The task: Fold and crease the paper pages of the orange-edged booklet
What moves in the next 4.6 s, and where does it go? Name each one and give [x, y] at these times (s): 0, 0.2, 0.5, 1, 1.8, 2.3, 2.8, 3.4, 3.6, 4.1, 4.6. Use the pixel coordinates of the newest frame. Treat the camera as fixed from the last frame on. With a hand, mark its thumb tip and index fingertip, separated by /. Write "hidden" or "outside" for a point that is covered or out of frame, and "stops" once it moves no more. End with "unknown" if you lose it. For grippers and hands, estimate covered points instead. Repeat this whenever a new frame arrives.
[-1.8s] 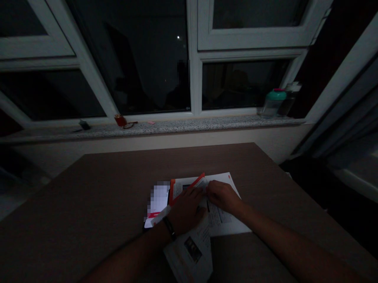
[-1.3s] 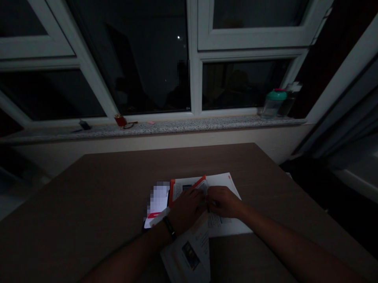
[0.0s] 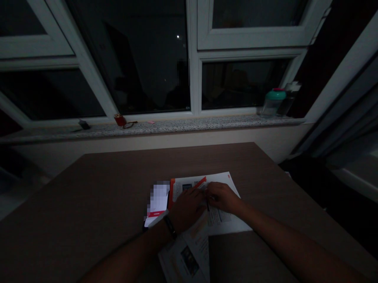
orange-edged printed paper page: [185, 237] [185, 237] [184, 238] [184, 239] [184, 240] [184, 239] [184, 239] [184, 241] [181, 243] stops
right hand: [210, 198]/[210, 201] [210, 193]/[210, 196] [211, 193]/[210, 194] [210, 197]/[210, 199] [212, 199]/[210, 200] [211, 190]/[211, 193] [210, 201]/[210, 204] [211, 189]/[211, 190] [211, 196]/[209, 196] [211, 189]/[211, 192] [211, 196]/[211, 197]

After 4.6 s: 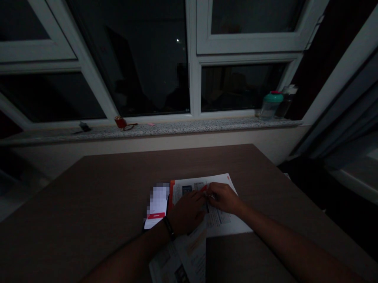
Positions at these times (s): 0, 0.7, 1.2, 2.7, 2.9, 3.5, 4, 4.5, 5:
right hand: [211, 198]/[210, 199] [212, 190]/[212, 191] [211, 193]/[212, 197] [213, 187]/[213, 188] [212, 196]/[210, 196] [214, 186]/[213, 187] [211, 192]/[212, 193] [212, 192]/[212, 194] [211, 196]/[210, 197]

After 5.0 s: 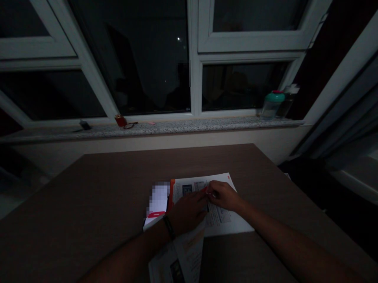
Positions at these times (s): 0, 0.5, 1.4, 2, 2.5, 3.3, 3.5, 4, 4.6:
right hand: [211, 196]/[211, 196] [213, 188]/[213, 189] [214, 189]/[213, 192] [213, 190]/[213, 194] [213, 195]/[213, 196] [211, 194]/[213, 193] [214, 186]/[216, 187] stops

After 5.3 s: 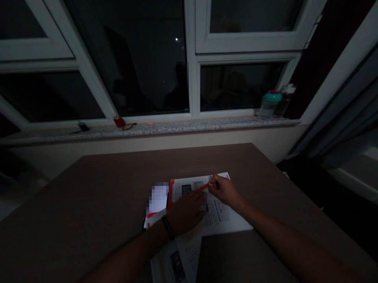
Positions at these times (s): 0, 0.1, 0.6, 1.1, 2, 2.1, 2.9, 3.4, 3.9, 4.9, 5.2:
orange-edged printed paper page: [177, 236] [178, 235] [178, 233] [179, 234] [179, 233] [179, 232] [183, 230] [182, 226] [182, 224] [186, 223] [186, 220]
left hand: [204, 213]/[208, 203] [204, 213]/[208, 204] [204, 214]/[208, 198] [205, 214]/[209, 198] [204, 213]/[210, 196] [204, 213]/[208, 195] stops
right hand: [211, 187]/[213, 187] [212, 185]/[213, 186] [209, 195]/[211, 194] [211, 192]/[212, 192] [209, 197]/[211, 195] [210, 192]/[212, 191] [210, 188]/[213, 189] [209, 189]/[212, 189] stops

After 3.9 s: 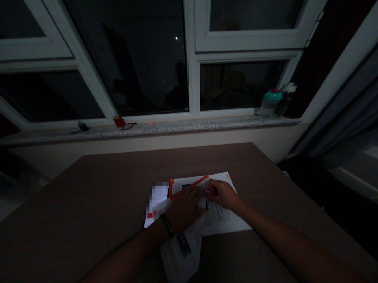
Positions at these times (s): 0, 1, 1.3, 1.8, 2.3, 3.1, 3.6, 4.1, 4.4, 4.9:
orange-edged printed paper page: [182, 224] [186, 222] [186, 220] [186, 220] [186, 216] [187, 215] [187, 214] [187, 212] stops

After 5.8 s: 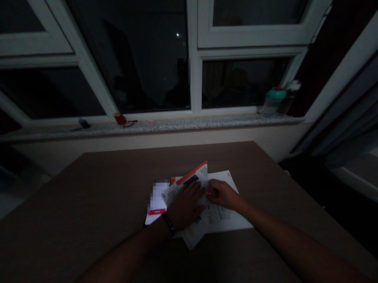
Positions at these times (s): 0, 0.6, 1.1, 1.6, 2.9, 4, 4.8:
orange-edged printed paper page: [189, 204] [189, 203] [189, 203] [189, 200] [194, 193] [194, 192] [197, 188]
left hand: [204, 207]/[206, 190] [203, 207]/[206, 190] [204, 205]/[206, 190] [202, 203]/[204, 188] [197, 203]/[205, 187] [200, 202]/[203, 187] [202, 207]/[208, 193]
right hand: [211, 196]/[211, 195] [209, 204]/[211, 201] [208, 204]/[211, 200] [208, 198]/[212, 197] [213, 190]/[215, 190] [210, 202]/[212, 201] [212, 195]/[210, 193]

